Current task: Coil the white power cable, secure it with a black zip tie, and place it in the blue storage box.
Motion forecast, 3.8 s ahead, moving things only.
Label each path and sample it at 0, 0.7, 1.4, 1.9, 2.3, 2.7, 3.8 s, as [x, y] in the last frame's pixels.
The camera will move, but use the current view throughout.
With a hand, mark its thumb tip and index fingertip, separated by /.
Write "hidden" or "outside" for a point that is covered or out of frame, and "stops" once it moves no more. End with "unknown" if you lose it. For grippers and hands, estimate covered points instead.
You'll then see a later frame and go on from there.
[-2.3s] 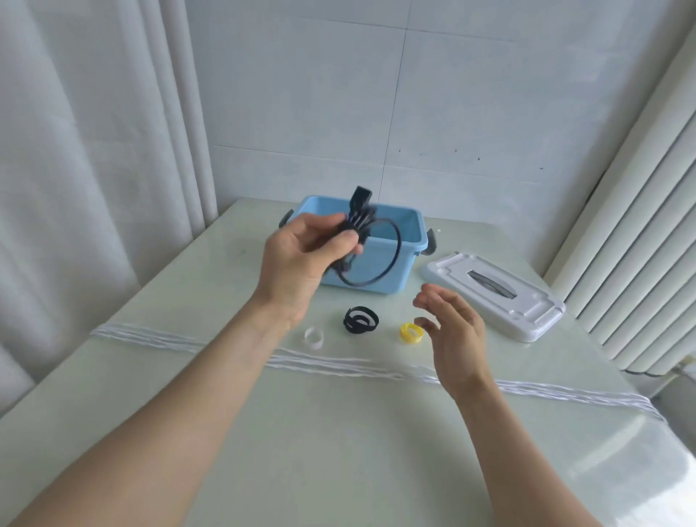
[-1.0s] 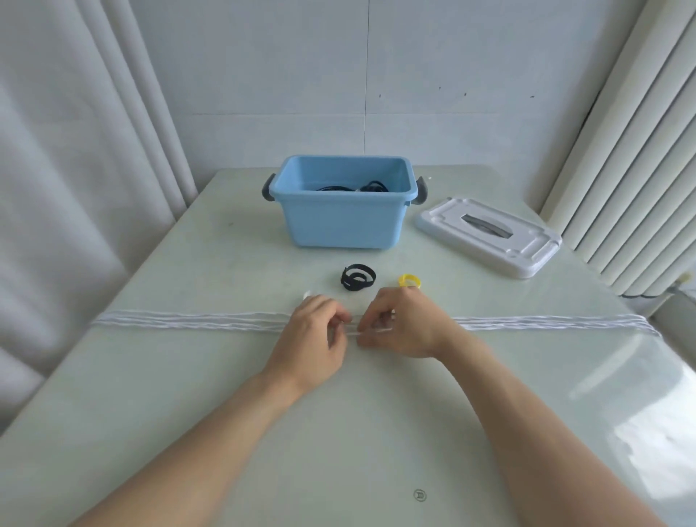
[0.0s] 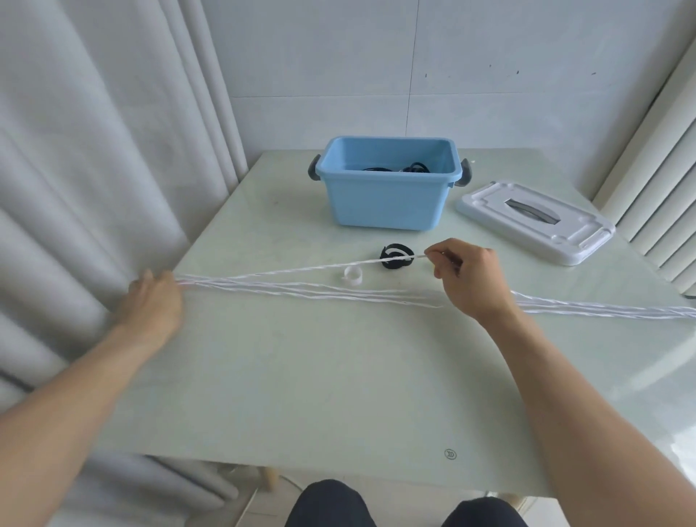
white power cable: [326, 266] [344, 302] [400, 321] [332, 299] [337, 293] [324, 295] [384, 358]
rolled white cable tie: [352, 275] [352, 275] [352, 275] [372, 283] [390, 277] [429, 278] [429, 278]
left hand: [164, 287]/[158, 289] [133, 356]/[127, 374] [287, 338]/[272, 359] [288, 337]/[271, 364] [292, 338]/[268, 362] [293, 342]/[272, 370] [313, 390]/[273, 411]
right hand: [437, 255]/[428, 257] [395, 321]/[405, 325] [498, 344]/[503, 345] [370, 288]/[369, 288] [379, 275]/[378, 279] [363, 304]/[348, 271] [471, 361]/[501, 371]

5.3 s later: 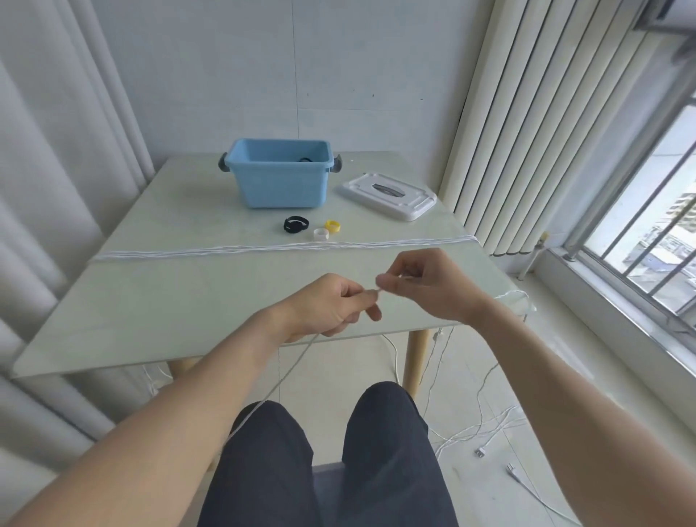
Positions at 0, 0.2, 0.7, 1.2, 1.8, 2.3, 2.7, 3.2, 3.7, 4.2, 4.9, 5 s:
white power cable: [377, 290] [378, 293] [367, 334] [380, 348] [294, 318] [321, 394] [356, 356] [351, 385] [294, 338] [249, 326] [332, 386] [337, 381]
left hand: [376, 292]/[374, 317] [331, 319]/[324, 343] [337, 342]/[336, 368] [339, 374]/[339, 404] [251, 307]/[265, 287] [326, 351]/[339, 375] [358, 341]/[367, 399] [340, 345]/[319, 365] [257, 311]/[259, 323] [195, 309]/[199, 294] [341, 370]/[358, 381] [338, 355]/[367, 391]
right hand: [377, 279]/[392, 291] [436, 248]/[446, 262] [407, 362]/[414, 322] [449, 316]/[435, 322] [378, 399]/[373, 404] [357, 397]/[345, 396] [369, 355]/[353, 350] [360, 339]/[362, 375] [356, 366]/[349, 369] [394, 382]/[397, 390] [378, 345]/[370, 364] [383, 337]/[374, 355]

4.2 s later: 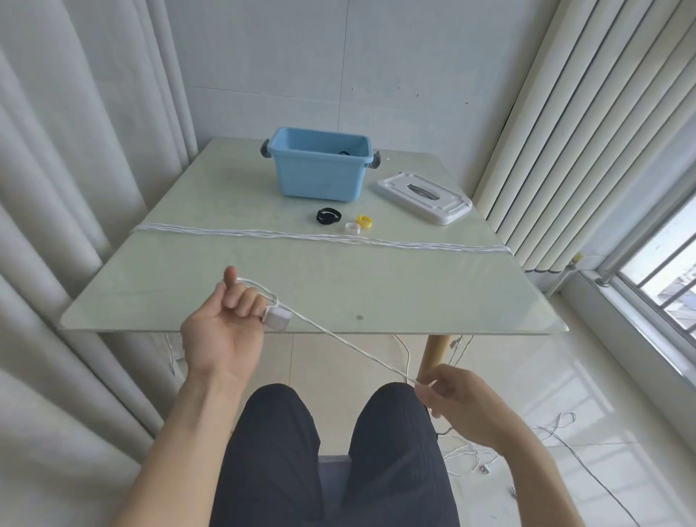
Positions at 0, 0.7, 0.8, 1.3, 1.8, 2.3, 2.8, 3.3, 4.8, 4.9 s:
white power cable: [281, 309] [357, 377] [362, 373] [364, 369] [384, 388] [354, 332] [311, 312] [323, 331] [293, 317] [302, 321]
left hand: [232, 285]/[237, 271] [367, 362]/[382, 376] [367, 347]/[392, 386] [360, 336]/[355, 362] [380, 360]/[381, 383] [322, 303]/[347, 304] [296, 292]/[300, 278] [326, 323]/[332, 309] [289, 306]/[290, 298] [306, 317]/[311, 313]
right hand: [416, 383]/[418, 391] [406, 343]/[397, 361] [412, 335]/[401, 352] [383, 346]/[363, 362] [423, 326]/[392, 353] [389, 341]/[370, 354] [389, 360]/[388, 358] [368, 400]/[377, 422] [334, 441]/[353, 468] [330, 431]/[345, 458]

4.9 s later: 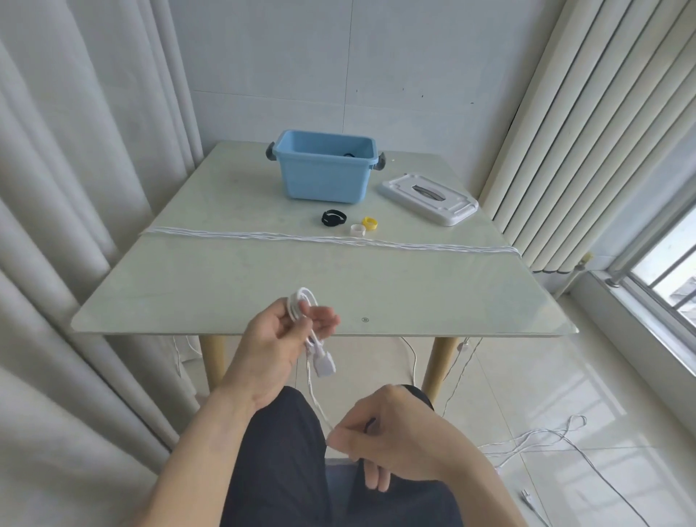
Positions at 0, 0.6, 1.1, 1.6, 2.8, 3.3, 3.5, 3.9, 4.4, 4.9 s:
white power cable: [308, 324] [350, 384] [354, 352] [306, 312] [352, 370] [368, 355] [360, 361] [299, 330] [291, 310] [322, 323]
left hand: [311, 319]/[316, 315] [349, 338]/[360, 376] [341, 305]/[347, 326] [274, 294]/[266, 306] [364, 349]/[370, 369] [364, 335]/[348, 364] [357, 334]/[345, 363] [265, 297]/[270, 321] [294, 303]/[286, 292] [330, 329]/[328, 320]
right hand: [336, 435]/[351, 462] [364, 334]/[380, 362] [369, 302]/[356, 312] [379, 325]/[379, 332] [404, 307]/[392, 320] [394, 315]/[375, 341] [399, 314]/[379, 336] [370, 339]/[374, 356] [338, 393]/[338, 407] [342, 411]/[324, 412]

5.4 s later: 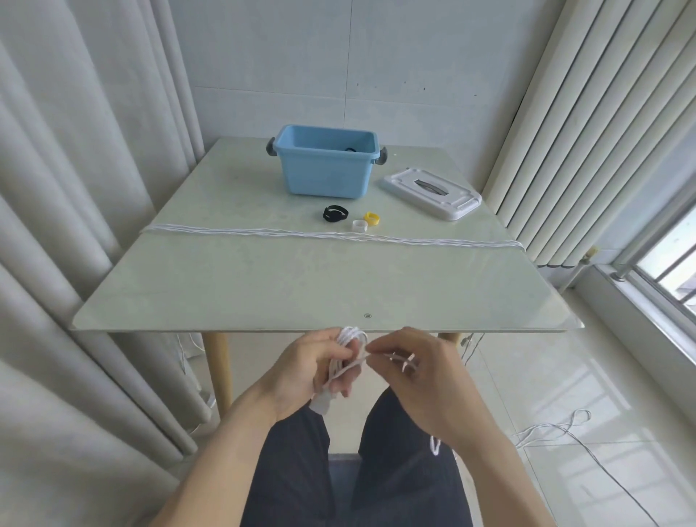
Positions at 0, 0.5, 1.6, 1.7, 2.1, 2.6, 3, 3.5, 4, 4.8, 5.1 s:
white power cable: [346, 356] [373, 374] [293, 333] [290, 335] [277, 331] [324, 368] [296, 318] [331, 338] [347, 416] [265, 319] [291, 312]
left hand: [354, 357]/[356, 363] [372, 336]/[367, 367] [264, 314]/[252, 334] [265, 309]/[252, 331] [253, 299]/[240, 321] [323, 334]/[299, 352] [252, 289]/[275, 298] [337, 329]/[342, 341] [369, 368]/[356, 415] [242, 289]/[266, 290] [305, 313]/[310, 310]
right hand: [370, 357]/[364, 353] [387, 320]/[363, 366] [404, 342]/[406, 360] [411, 339]/[424, 361] [457, 345]/[459, 337] [377, 348]/[376, 365] [377, 378]/[376, 394] [341, 391]/[348, 411] [359, 382]/[381, 384] [359, 402]/[362, 424] [337, 437]/[331, 437]

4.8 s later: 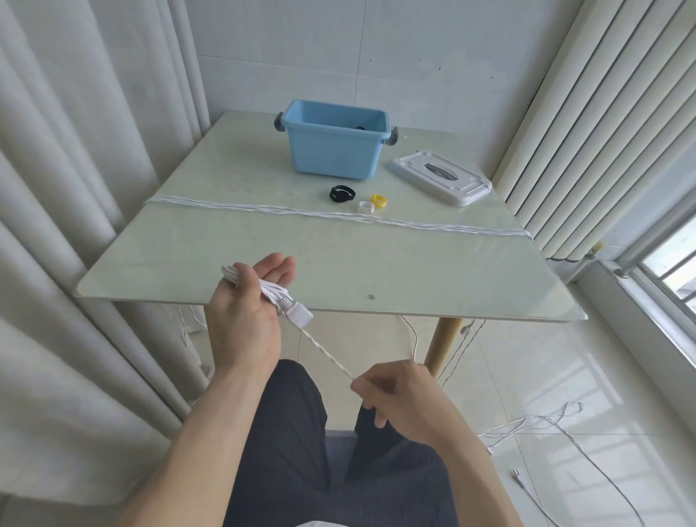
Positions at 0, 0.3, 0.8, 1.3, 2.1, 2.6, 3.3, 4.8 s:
white power cable: [270, 293] [296, 287] [357, 377] [351, 352] [341, 363] [347, 374] [298, 302] [292, 302]
left hand: [247, 262]/[272, 264] [310, 289]/[315, 287] [377, 349]/[339, 363] [344, 312]/[330, 336] [359, 313]/[359, 353] [370, 346]/[370, 375] [259, 277]/[269, 284] [246, 267]/[260, 289]
right hand: [359, 379]/[362, 401] [337, 411]/[331, 411] [382, 336]/[384, 338] [373, 327]/[355, 343] [378, 352]/[345, 355] [374, 344]/[385, 352] [377, 350]/[381, 367] [390, 342]/[394, 358]

